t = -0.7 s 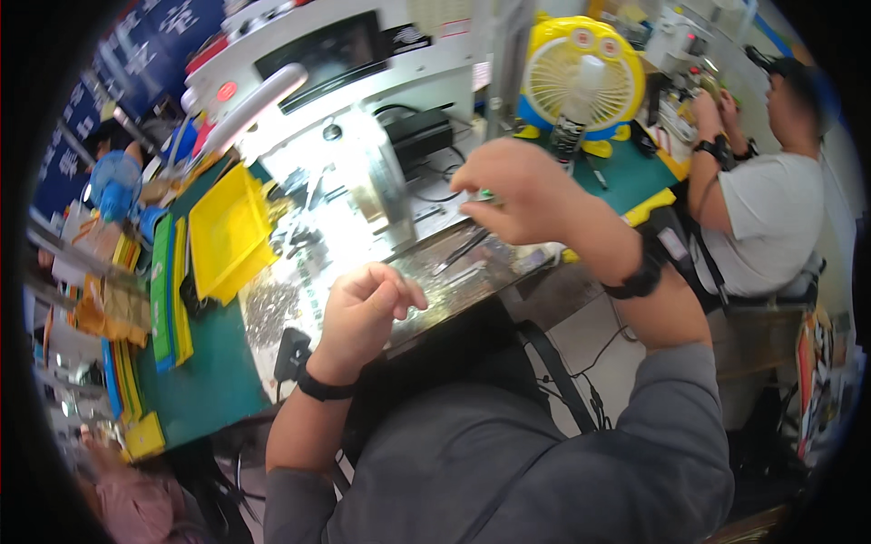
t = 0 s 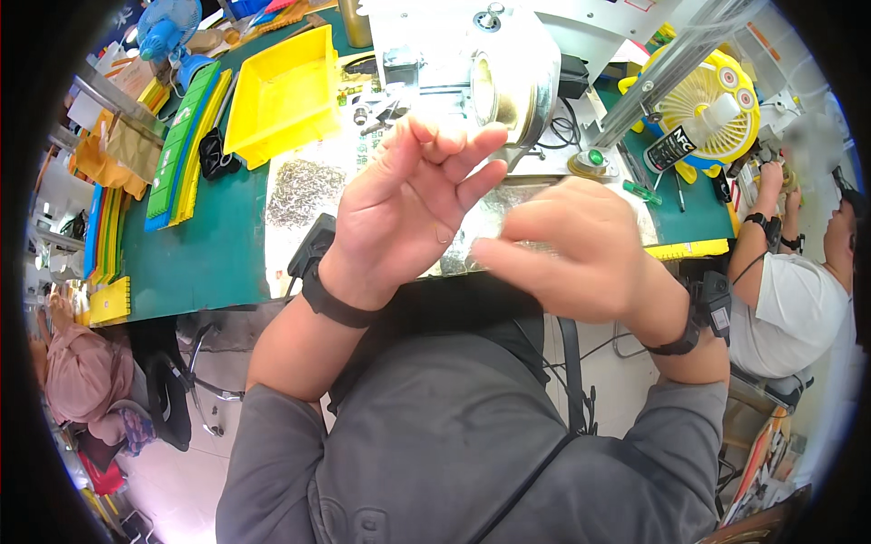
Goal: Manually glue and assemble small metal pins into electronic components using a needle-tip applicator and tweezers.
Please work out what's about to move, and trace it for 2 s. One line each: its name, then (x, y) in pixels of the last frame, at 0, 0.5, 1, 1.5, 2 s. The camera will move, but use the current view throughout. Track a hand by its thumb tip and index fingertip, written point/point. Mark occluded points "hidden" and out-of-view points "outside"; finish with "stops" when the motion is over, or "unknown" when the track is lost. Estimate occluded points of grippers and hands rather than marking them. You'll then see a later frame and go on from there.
small thin metal pin: hidden (476, 177) (473, 180) (422, 180) (368, 129)
left hand: (388, 132)/(422, 136) (447, 185)/(461, 164) (450, 188)/(447, 182) (393, 165)/(388, 162) (360, 137)/(346, 132)
right hand: (517, 248)/(502, 236) (503, 181)/(506, 170) (490, 184)/(494, 164) (498, 185)/(498, 149) (409, 146)/(399, 113)

